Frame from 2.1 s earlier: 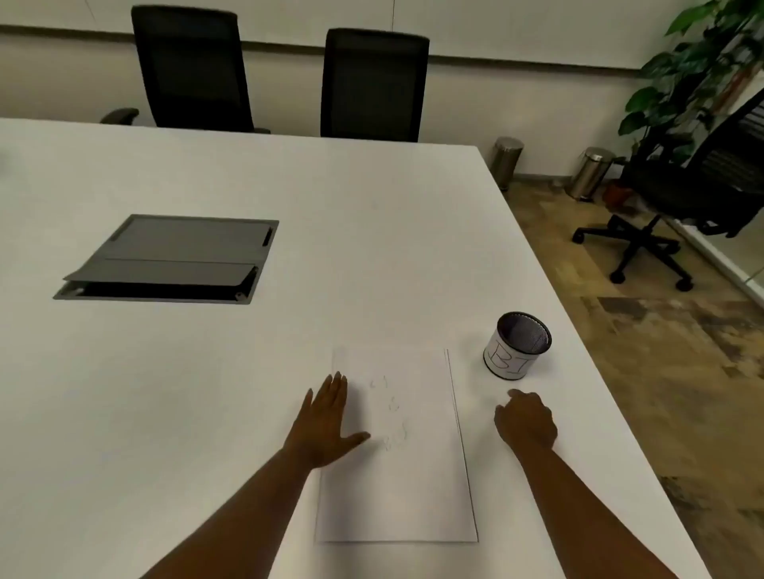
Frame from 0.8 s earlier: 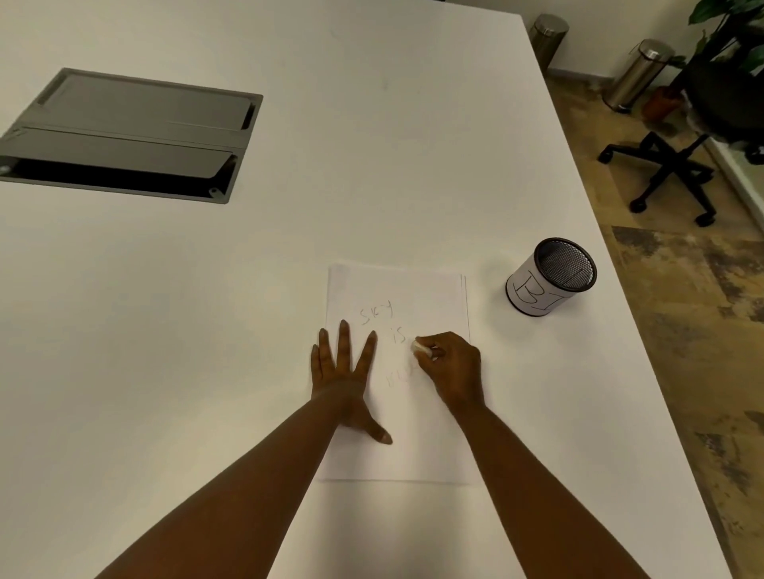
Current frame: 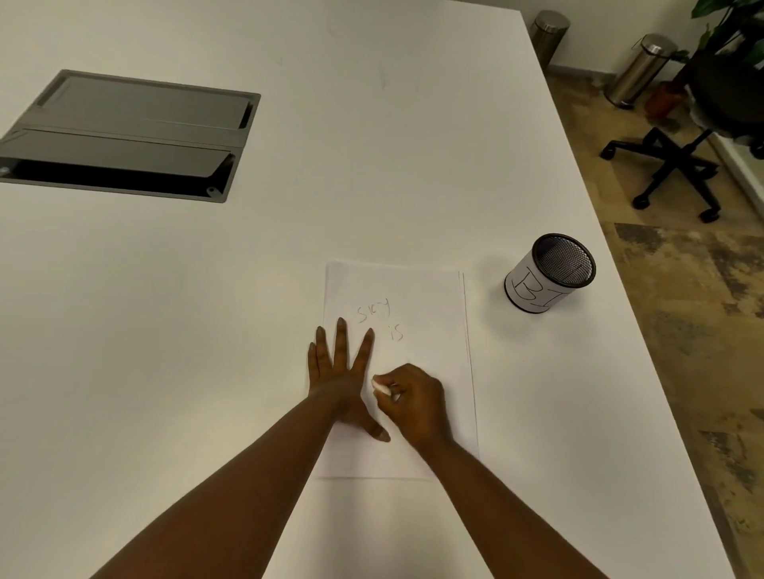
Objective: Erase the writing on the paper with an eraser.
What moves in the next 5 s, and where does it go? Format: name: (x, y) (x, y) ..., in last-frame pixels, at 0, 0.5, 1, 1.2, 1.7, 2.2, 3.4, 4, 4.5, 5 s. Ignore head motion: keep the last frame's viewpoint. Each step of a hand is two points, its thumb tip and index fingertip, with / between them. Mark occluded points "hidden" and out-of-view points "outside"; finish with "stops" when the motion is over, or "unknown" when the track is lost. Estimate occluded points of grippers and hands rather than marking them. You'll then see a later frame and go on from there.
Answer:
small white eraser: (382, 387) (387, 393) (397, 382) (417, 356) (387, 379) (377, 385) (410, 356) (407, 367) (409, 361) (413, 341)
left hand: (388, 440)/(369, 328) (389, 440)/(370, 329) (388, 441)/(370, 329) (387, 444)/(371, 329) (388, 441)/(370, 328) (388, 441)/(368, 328) (403, 453)/(362, 330) (420, 402)/(380, 311) stops
right hand: (375, 390)/(377, 380) (378, 397)/(382, 384) (393, 388)/(397, 375) (411, 364)/(416, 351) (381, 381)/(388, 368) (372, 391)/(380, 375) (407, 361)/(415, 350) (405, 369)/(403, 362) (413, 355)/(409, 350) (413, 338)/(414, 327)

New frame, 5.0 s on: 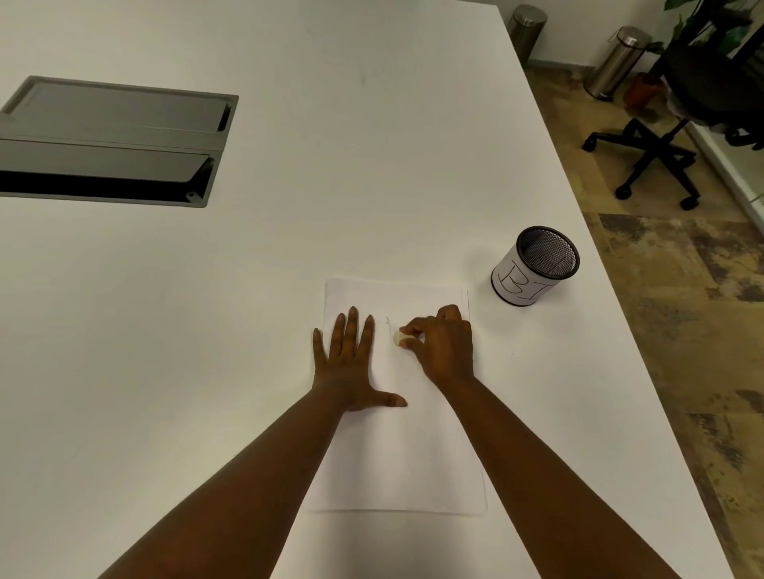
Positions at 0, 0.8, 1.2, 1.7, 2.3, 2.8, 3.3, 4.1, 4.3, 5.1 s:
small white eraser: (402, 338) (396, 362) (392, 319) (387, 310) (372, 331) (367, 328) (374, 325) (369, 315) (357, 330) (399, 316)
left hand: (407, 400)/(366, 311) (406, 398)/(368, 310) (407, 399)/(368, 311) (406, 399)/(356, 309) (381, 382)/(330, 296) (379, 380)/(339, 300) stops
right hand: (402, 335)/(403, 324) (394, 362)/(402, 350) (389, 317)/(399, 308) (387, 309)/(392, 304) (370, 332)/(376, 328) (366, 330)/(369, 324) (374, 324)/(377, 320) (370, 314)/(371, 307) (359, 328)/(359, 322) (398, 319)/(401, 313)

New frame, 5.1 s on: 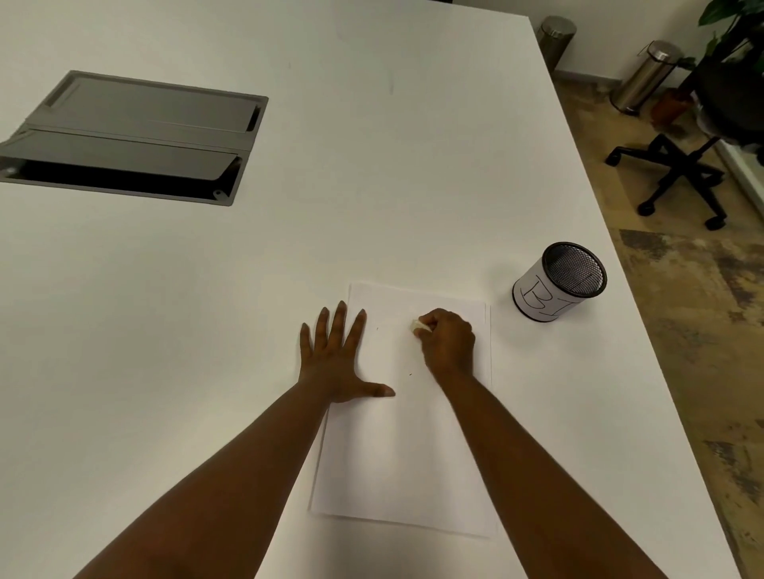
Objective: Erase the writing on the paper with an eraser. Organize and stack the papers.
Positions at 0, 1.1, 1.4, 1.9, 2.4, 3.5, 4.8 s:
small white eraser: (419, 326) (442, 343) (453, 351) (430, 351) (441, 349) (517, 335) (517, 335)
stack of white paper sheets: (407, 400) (407, 400) (407, 400) (407, 400) (407, 400) (407, 400) (420, 385)
left hand: (397, 394)/(360, 307) (399, 394)/(360, 307) (412, 375)/(367, 300) (425, 358)/(427, 338) (428, 356)/(427, 346) (340, 358)/(330, 318) (389, 405)/(382, 380)
right hand: (418, 330)/(420, 323) (442, 347)/(448, 343) (453, 353)/(452, 352) (434, 350)/(434, 348) (443, 351)/(450, 346) (455, 389)/(455, 366) (426, 405)/(456, 365)

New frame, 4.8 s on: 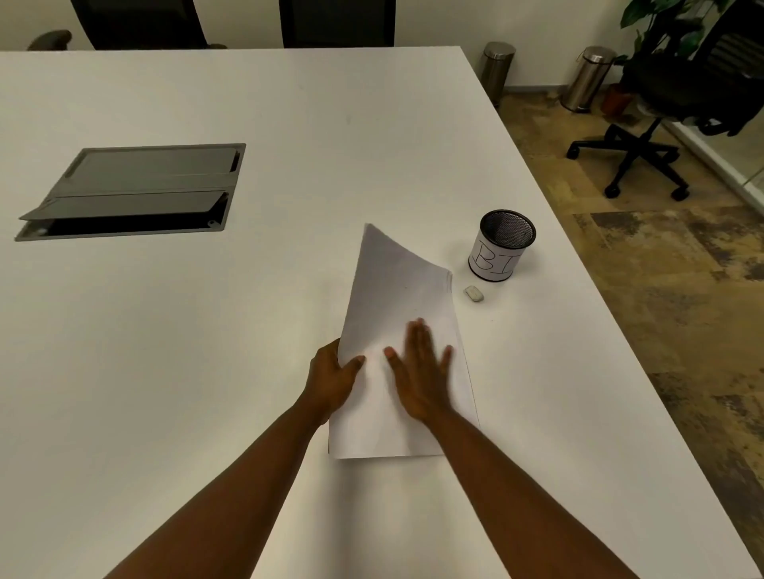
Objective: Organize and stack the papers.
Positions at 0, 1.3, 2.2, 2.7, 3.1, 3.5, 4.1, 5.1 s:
stack of white paper sheets: (396, 346) (402, 332) (389, 338) (350, 332) (352, 336) (359, 343) (368, 341) (379, 318)
left hand: (363, 352)/(358, 337) (371, 338)/(364, 324) (352, 338)/(342, 328) (299, 349)/(291, 337) (299, 354)/(294, 338) (309, 360)/(307, 351) (339, 339)/(315, 335) (338, 314)/(333, 310)
right hand: (392, 346)/(420, 321) (412, 344)/(440, 314) (450, 341)/(454, 335) (420, 332)/(406, 333) (420, 369)/(430, 334) (424, 358)/(445, 336) (416, 352)/(440, 329) (422, 331)/(426, 330)

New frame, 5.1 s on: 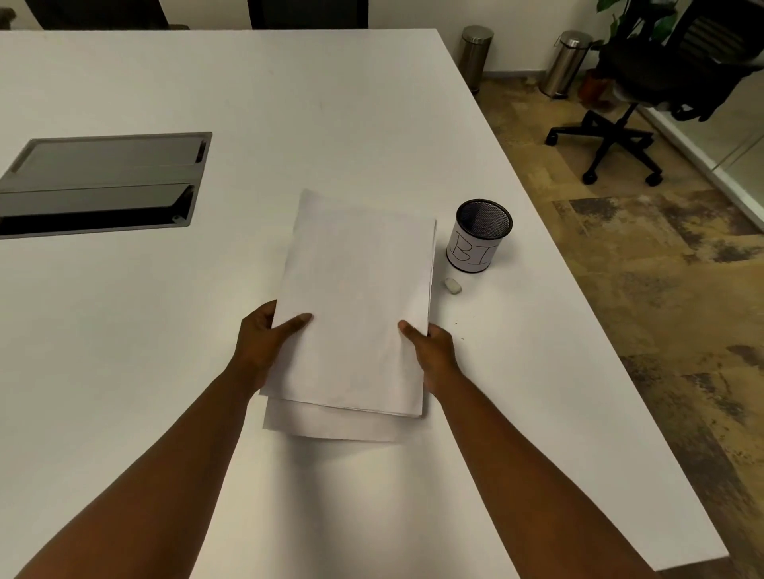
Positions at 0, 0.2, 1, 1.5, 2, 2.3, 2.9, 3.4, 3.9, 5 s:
stack of white paper sheets: (355, 313) (356, 327) (307, 293) (324, 337) stops
left hand: (310, 310)/(305, 306) (320, 297)/(319, 297) (264, 307)/(262, 294) (288, 349)/(277, 340) (281, 341)/(258, 324) (333, 326)/(311, 300) (389, 357)/(351, 307) (385, 358)/(354, 308) stops
right hand: (399, 325)/(404, 323) (392, 343)/(399, 329) (400, 355)/(424, 340) (406, 334)/(434, 309) (417, 319)/(448, 300) (402, 317)/(443, 304) (413, 340)/(444, 315) (437, 339)/(476, 322) (452, 355)/(499, 339) (499, 398)/(561, 404)

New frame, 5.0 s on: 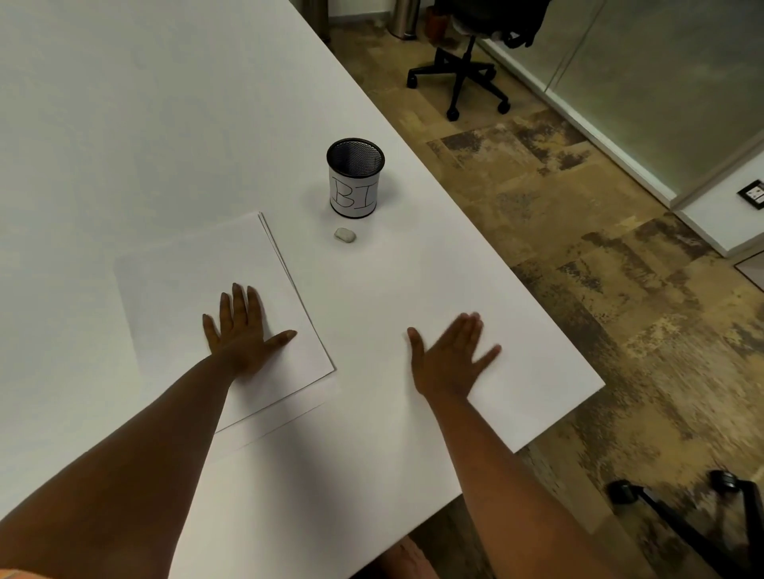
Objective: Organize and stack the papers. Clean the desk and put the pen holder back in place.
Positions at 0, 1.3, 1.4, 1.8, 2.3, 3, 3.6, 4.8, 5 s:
black mesh pen holder with white label: (355, 178) (355, 178) (355, 178) (355, 178) (358, 175) (399, 202) (381, 298) (595, 517) (551, 507)
left hand: (292, 330)/(248, 287) (294, 329)/(251, 287) (294, 331)/(251, 288) (306, 347)/(253, 285) (309, 347)/(252, 283) (310, 344)/(253, 278) (397, 341)/(373, 261) (450, 380)/(421, 318) (489, 396)/(469, 330)
right hand: (412, 326)/(465, 313) (377, 328)/(419, 298) (411, 324)/(463, 317) (393, 268)/(423, 231) (364, 196)/(356, 163) (413, 205)/(409, 196) (398, 316)/(390, 297) (550, 520)/(632, 502) (512, 519)/(582, 496)

